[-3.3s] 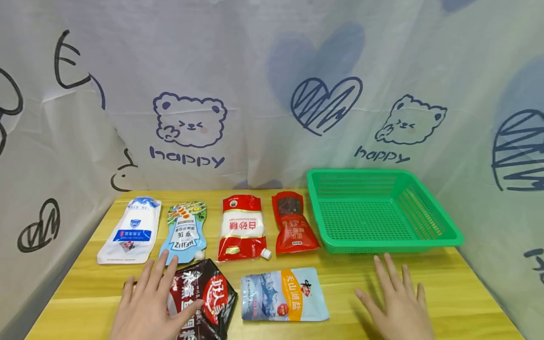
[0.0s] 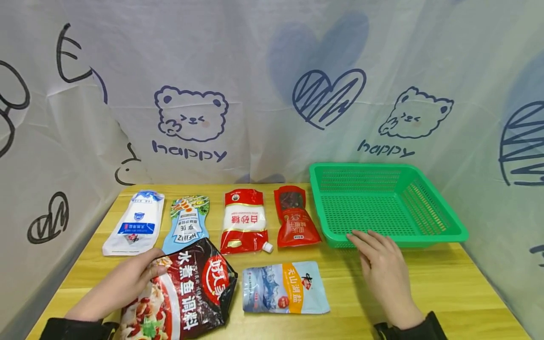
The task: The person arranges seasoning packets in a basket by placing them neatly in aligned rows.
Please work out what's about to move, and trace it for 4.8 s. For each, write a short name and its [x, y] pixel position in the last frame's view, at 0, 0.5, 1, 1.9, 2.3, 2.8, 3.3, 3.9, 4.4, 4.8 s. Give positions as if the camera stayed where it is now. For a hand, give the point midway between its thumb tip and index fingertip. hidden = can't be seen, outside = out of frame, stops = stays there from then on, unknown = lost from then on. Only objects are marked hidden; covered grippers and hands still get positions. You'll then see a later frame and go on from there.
dark red fish seasoning packet: [178, 293] [185, 266] [217, 240] [260, 230] [263, 232] [262, 225] [269, 227] [273, 232] [277, 240] [278, 239]
left hand: [174, 260] [173, 237] [200, 215] [240, 208] [245, 210] [241, 208] [245, 207] [253, 211] [263, 220] [261, 220]
right hand: [349, 239] [348, 238] [346, 238] [337, 228] [313, 209] [292, 209] [293, 210] [295, 215] [290, 221] [293, 217]

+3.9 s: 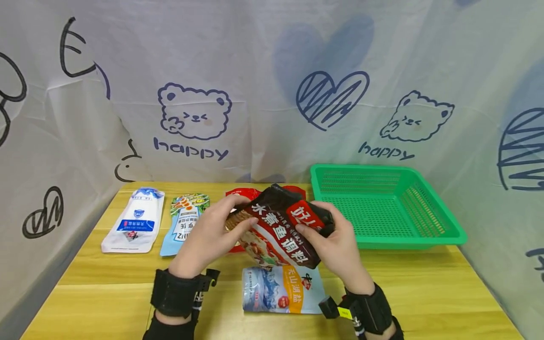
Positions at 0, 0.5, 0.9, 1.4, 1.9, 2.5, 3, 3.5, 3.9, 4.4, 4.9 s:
dark red fish seasoning packet: [279, 230] [283, 237] [284, 236] [283, 227] [279, 218] [276, 219] [287, 210] [352, 178] [402, 169] [433, 172] [430, 185]
left hand: [255, 210] [265, 219] [263, 219] [260, 209] [253, 199] [252, 196] [250, 189] [264, 190] [300, 208] [313, 218] [318, 219]
right hand: [297, 214] [293, 220] [295, 217] [306, 209] [302, 210] [294, 218] [309, 211] [364, 191] [405, 182] [434, 179] [433, 189]

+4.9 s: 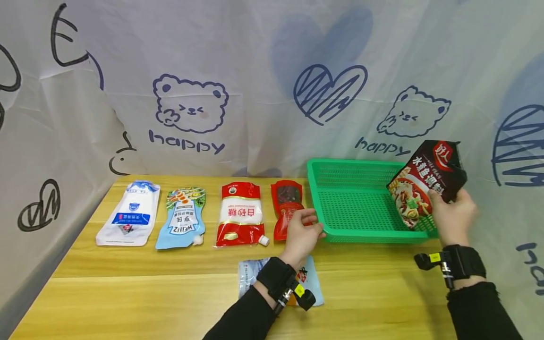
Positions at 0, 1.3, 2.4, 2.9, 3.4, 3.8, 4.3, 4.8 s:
left hand: [315, 214] [315, 215] [315, 215] [315, 214] [314, 214] [295, 198] [246, 177] [224, 197]
right hand: [428, 185] [443, 197] [379, 193] [333, 224] [329, 231] stops

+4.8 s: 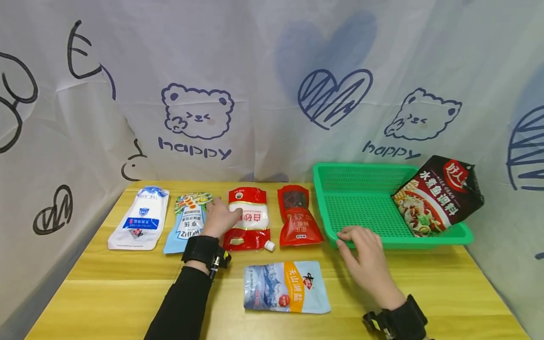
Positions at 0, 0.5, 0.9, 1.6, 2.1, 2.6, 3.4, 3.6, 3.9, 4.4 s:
red and white spouted sugar pouch: [248, 218] [248, 219] [245, 219] [241, 213] [239, 204] [243, 195] [269, 201] [273, 203] stops
left hand: [230, 202] [238, 204] [237, 202] [234, 193] [232, 183] [233, 175] [255, 176] [259, 178] stops
right hand: [333, 236] [333, 236] [331, 235] [329, 229] [315, 212] [296, 191] [289, 186] [291, 186] stops

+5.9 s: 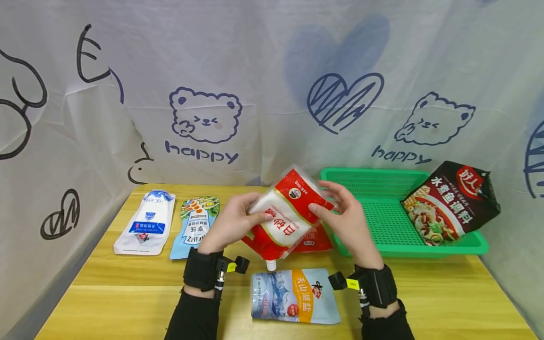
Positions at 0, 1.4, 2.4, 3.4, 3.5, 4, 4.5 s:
red and white spouted sugar pouch: [285, 215] [284, 212] [286, 199] [287, 212] [287, 212] [288, 210] [291, 203]
left hand: [272, 207] [262, 199] [260, 196] [260, 200] [261, 200] [263, 196] [261, 193]

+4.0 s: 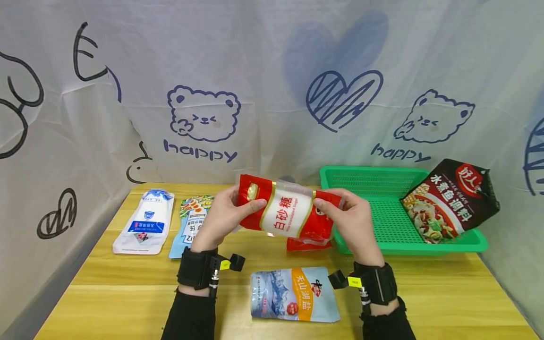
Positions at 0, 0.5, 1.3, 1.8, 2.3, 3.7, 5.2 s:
red and white spouted sugar pouch: [287, 209] [290, 202] [286, 198] [284, 203] [282, 210] [290, 200] [288, 203]
left hand: [261, 194] [260, 192] [256, 189] [258, 193] [264, 199] [269, 192] [274, 202]
right hand: [315, 194] [320, 190] [315, 193] [310, 198] [295, 205] [301, 199] [312, 188]

